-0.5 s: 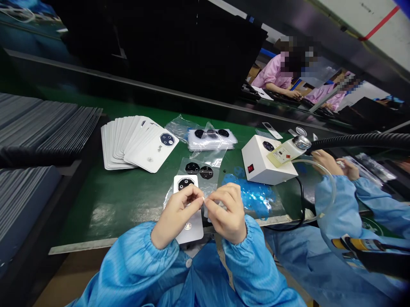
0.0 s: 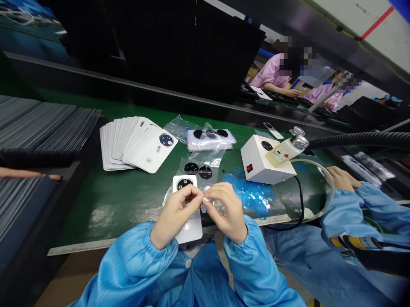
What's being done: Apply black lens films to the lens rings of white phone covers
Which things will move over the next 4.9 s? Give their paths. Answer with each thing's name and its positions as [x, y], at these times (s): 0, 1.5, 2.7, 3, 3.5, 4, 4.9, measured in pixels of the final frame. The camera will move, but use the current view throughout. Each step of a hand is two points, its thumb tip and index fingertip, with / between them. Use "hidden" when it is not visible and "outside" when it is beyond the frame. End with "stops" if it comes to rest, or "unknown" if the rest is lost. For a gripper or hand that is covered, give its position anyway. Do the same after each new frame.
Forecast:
white phone cover with black lens ring: [188, 210] [188, 210] [189, 212] [190, 210] [199, 216] [197, 219] [185, 214]
small white wiping cloth: [206, 200] [207, 199] [213, 208] [213, 208] [210, 208] hidden hidden
left hand: [203, 194]/[203, 202] [206, 193]/[203, 201] [178, 195]/[181, 185] [174, 181]/[181, 178] [192, 192]/[184, 172] [189, 190]/[180, 171] [179, 191]/[175, 171]
right hand: [206, 202]/[205, 200] [208, 199]/[207, 198] [205, 193]/[208, 196] [204, 193]/[208, 195] [203, 192]/[205, 194] [303, 151]/[300, 155] [301, 131]/[306, 132]

